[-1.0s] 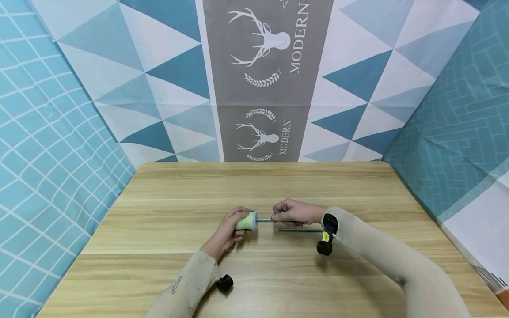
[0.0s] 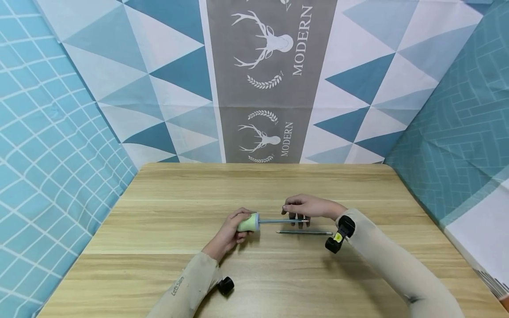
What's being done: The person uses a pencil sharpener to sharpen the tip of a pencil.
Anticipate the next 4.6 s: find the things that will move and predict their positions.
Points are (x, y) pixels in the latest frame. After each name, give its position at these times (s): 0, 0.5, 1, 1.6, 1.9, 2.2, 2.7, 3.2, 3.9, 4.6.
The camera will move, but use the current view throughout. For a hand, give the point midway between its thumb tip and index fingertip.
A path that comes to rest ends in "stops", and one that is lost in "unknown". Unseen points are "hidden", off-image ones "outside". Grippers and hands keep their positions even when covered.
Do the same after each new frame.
right hand: (280, 212) (278, 221) (275, 224) (274, 231) (273, 229) (274, 223) (273, 224) (277, 220) (276, 225) (274, 228)

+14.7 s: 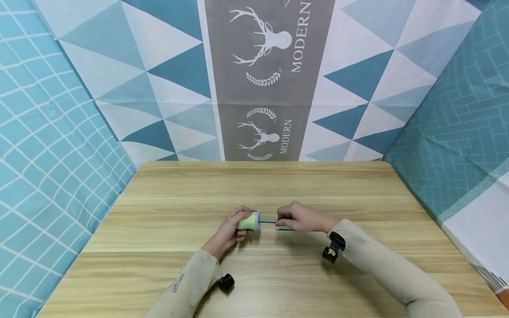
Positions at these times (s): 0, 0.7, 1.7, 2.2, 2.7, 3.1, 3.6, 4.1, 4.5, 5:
teal pencil: (281, 222) (283, 221) (291, 220) (299, 204) (318, 194) (328, 195) (333, 205) stops
right hand: (275, 228) (276, 226) (292, 223) (297, 206) (314, 197) (325, 197) (329, 209) (330, 210) (330, 210) (326, 202)

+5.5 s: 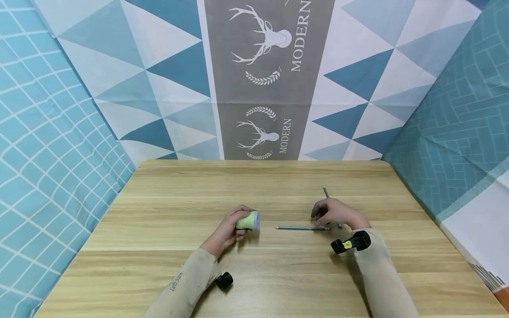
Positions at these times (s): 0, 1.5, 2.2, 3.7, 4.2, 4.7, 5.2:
teal pencil: (302, 228) (301, 210) (284, 218) (280, 215) (280, 217) (279, 218) (281, 221)
right hand: (310, 223) (308, 213) (291, 220) (277, 220) stops

